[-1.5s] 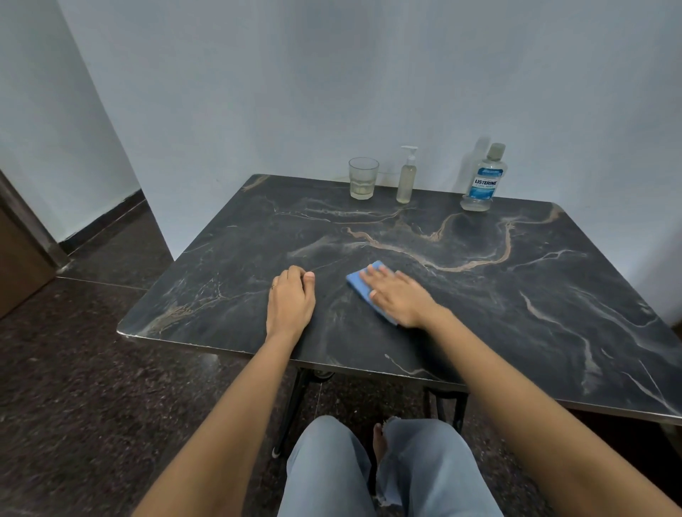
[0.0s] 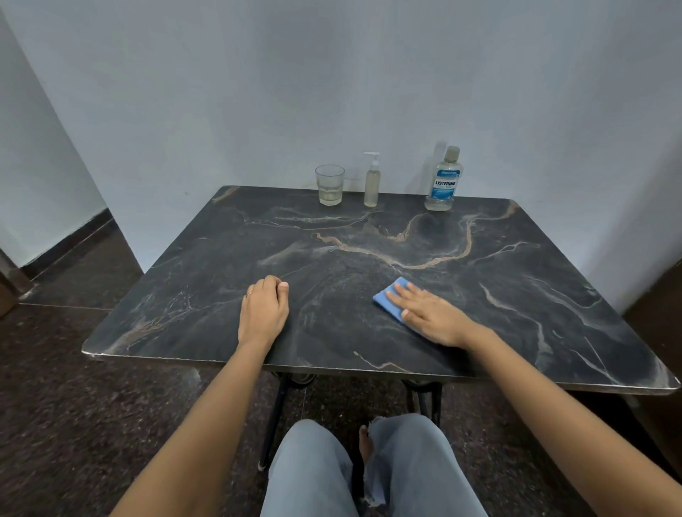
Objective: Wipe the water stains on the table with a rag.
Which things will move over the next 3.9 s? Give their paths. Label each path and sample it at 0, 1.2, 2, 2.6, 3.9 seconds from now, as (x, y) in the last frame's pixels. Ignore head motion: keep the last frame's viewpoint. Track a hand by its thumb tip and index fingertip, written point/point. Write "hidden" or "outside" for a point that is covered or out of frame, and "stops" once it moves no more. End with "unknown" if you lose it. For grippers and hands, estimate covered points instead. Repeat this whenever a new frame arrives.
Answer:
blue rag: (405, 306) (321, 279) (388, 315) (337, 257) (430, 292)
left hand: (280, 283)/(280, 292) (263, 277)/(270, 287) (222, 288)/(221, 284) (227, 288)/(221, 279) (223, 290)/(224, 293)
right hand: (401, 308)/(390, 287) (307, 289)/(298, 271) (380, 309)/(373, 289) (321, 255)/(323, 240) (416, 286)/(423, 270)

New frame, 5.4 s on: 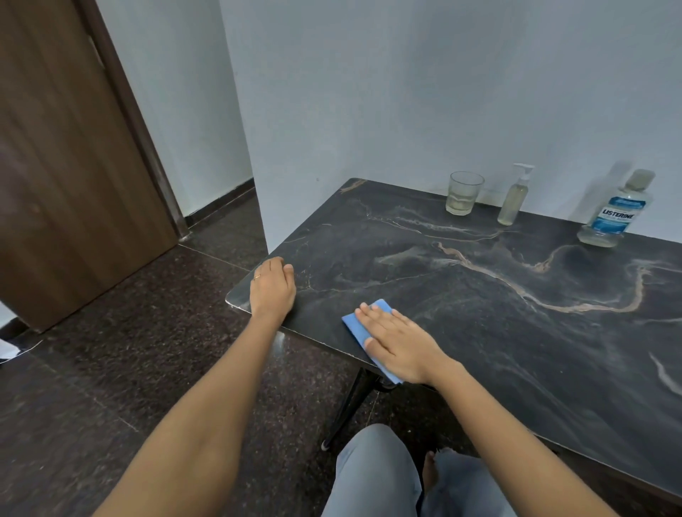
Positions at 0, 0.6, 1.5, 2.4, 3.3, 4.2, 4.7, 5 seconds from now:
blue rag: (379, 339) (449, 258) (290, 293) (525, 275) (426, 347) (607, 412) outside outside
left hand: (284, 268)/(279, 268) (272, 265)/(272, 264) (254, 248)/(251, 249) (395, 285)/(382, 280) (354, 300)/(349, 300) (482, 332)/(467, 307) (492, 314)/(477, 292) (469, 294)/(454, 277)
right hand: (370, 333)/(363, 303) (432, 251)/(439, 238) (274, 292)/(259, 282) (520, 270)/(530, 259) (409, 341)/(430, 316) (598, 395)/(617, 373) outside (656, 339)/(677, 325)

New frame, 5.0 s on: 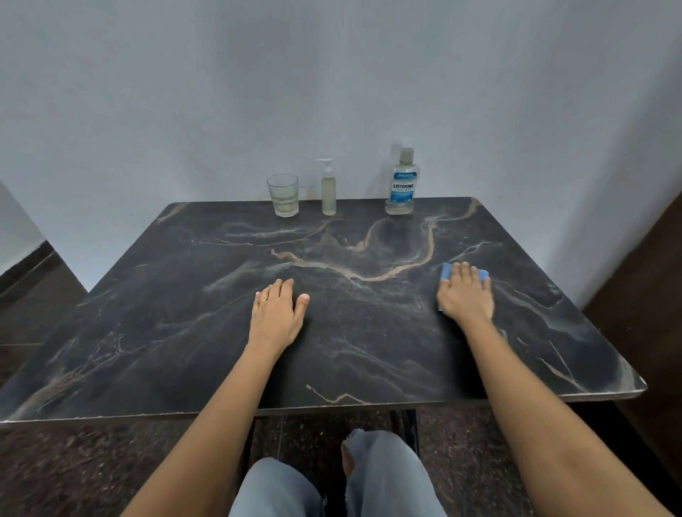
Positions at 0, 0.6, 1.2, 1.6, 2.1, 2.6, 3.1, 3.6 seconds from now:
blue rag: (464, 287) (275, 300) (415, 268) (470, 314) (338, 345) (312, 314) (317, 303) (258, 203)
left hand: (300, 293)/(287, 281) (251, 275)/(238, 270) (285, 284)/(271, 279) (292, 293)/(277, 285) (279, 299)/(264, 291) (243, 296)/(229, 290) (221, 283)/(208, 279) (200, 253)/(190, 251)
right hand: (444, 279)/(454, 262) (257, 296)/(250, 278) (408, 263)/(411, 248) (451, 310)/(460, 290) (317, 345)/(321, 314) (309, 293)/(317, 269) (334, 293)/(333, 288) (268, 188)/(260, 187)

